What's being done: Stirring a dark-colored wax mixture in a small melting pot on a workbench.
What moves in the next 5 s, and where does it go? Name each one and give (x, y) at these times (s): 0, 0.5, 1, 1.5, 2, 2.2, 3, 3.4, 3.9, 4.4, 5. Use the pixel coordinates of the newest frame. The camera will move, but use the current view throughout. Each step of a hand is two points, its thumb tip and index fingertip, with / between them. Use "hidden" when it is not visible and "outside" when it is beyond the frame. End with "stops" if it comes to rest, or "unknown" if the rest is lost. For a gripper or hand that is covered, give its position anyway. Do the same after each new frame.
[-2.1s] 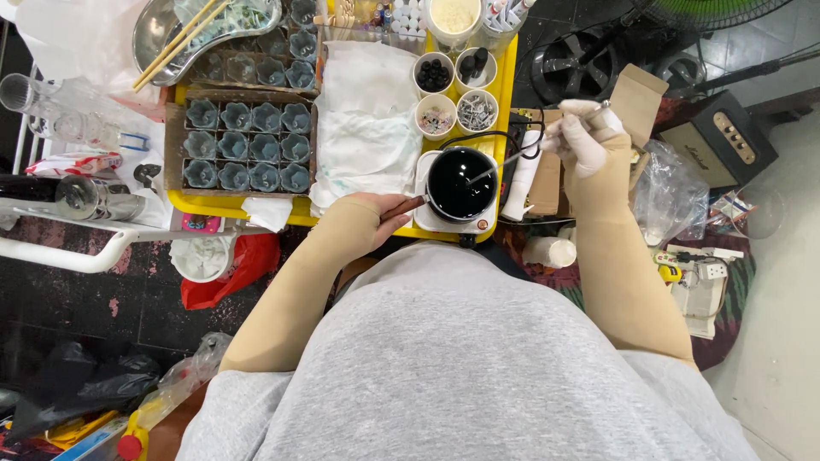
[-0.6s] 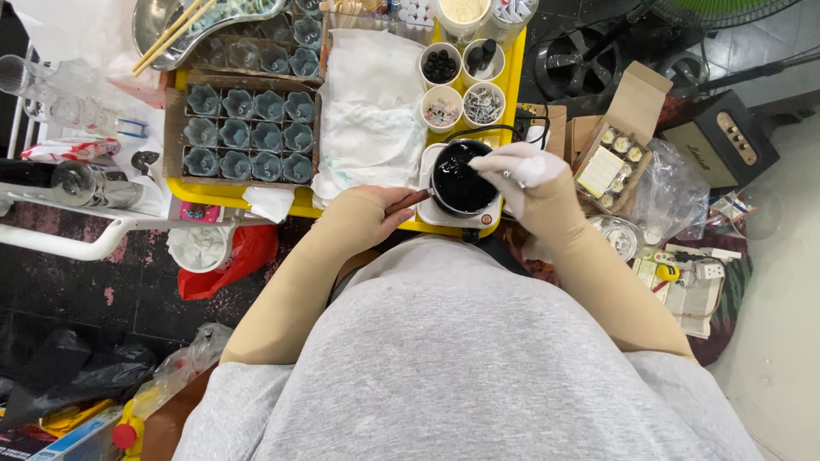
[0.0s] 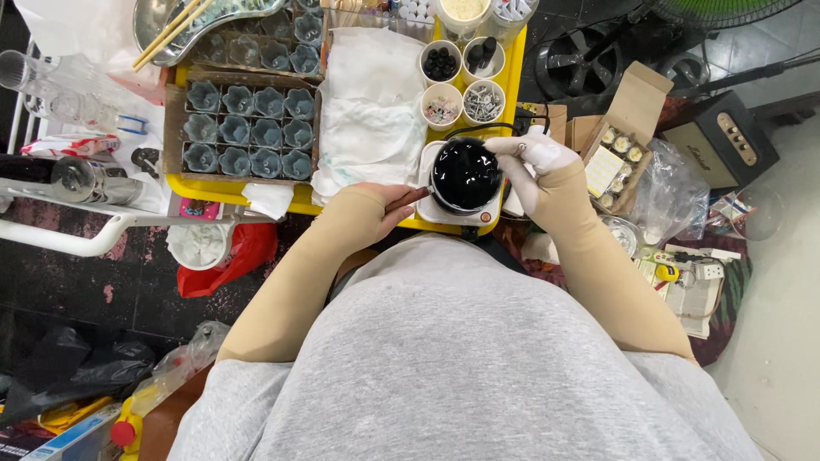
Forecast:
metal stirring spoon: (502, 152) (503, 155) (503, 161) (491, 174) (487, 190) (489, 200) (501, 190) (503, 182) (491, 187) (502, 191) (492, 191)
left hand: (411, 212)/(414, 198) (410, 210)/(411, 200) (404, 203)/(401, 197) (394, 188)/(394, 182) stops
right hand: (499, 163)/(490, 152) (498, 163)/(489, 152) (500, 168)/(492, 158) (490, 185)/(485, 175) (483, 201)/(478, 191) (489, 210)/(484, 201) (503, 200)/(498, 192) (508, 192)/(504, 185) stops

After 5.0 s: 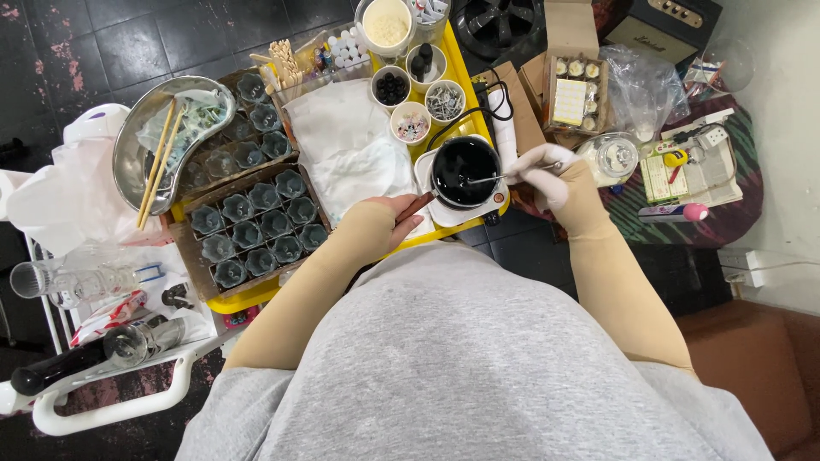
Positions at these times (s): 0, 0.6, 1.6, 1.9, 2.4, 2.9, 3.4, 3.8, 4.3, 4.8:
metal stirring spoon: (515, 173) (517, 158) (530, 164) (523, 172) (527, 154) (513, 154) (516, 166) (514, 165) (526, 159) (522, 151)
right hand: (528, 167)/(523, 163) (529, 160)/(526, 156) (539, 162)/(532, 157) (534, 167)/(526, 164) (535, 155)/(530, 153) (524, 154)/(520, 151) (527, 157)/(522, 154) (526, 159)/(521, 156) (538, 153)/(531, 151) (534, 147)/(527, 145)

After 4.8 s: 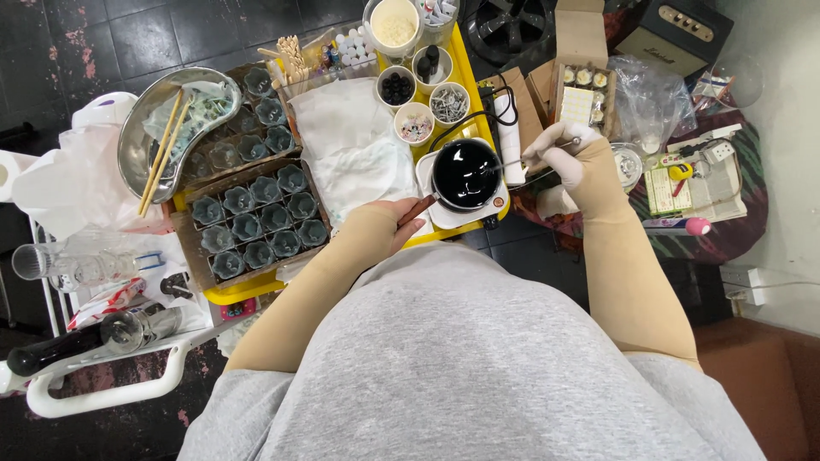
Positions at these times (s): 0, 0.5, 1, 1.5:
right hand: (540, 153)/(533, 151) (541, 154)/(533, 151) (537, 150)/(529, 149) (522, 153)/(518, 152)

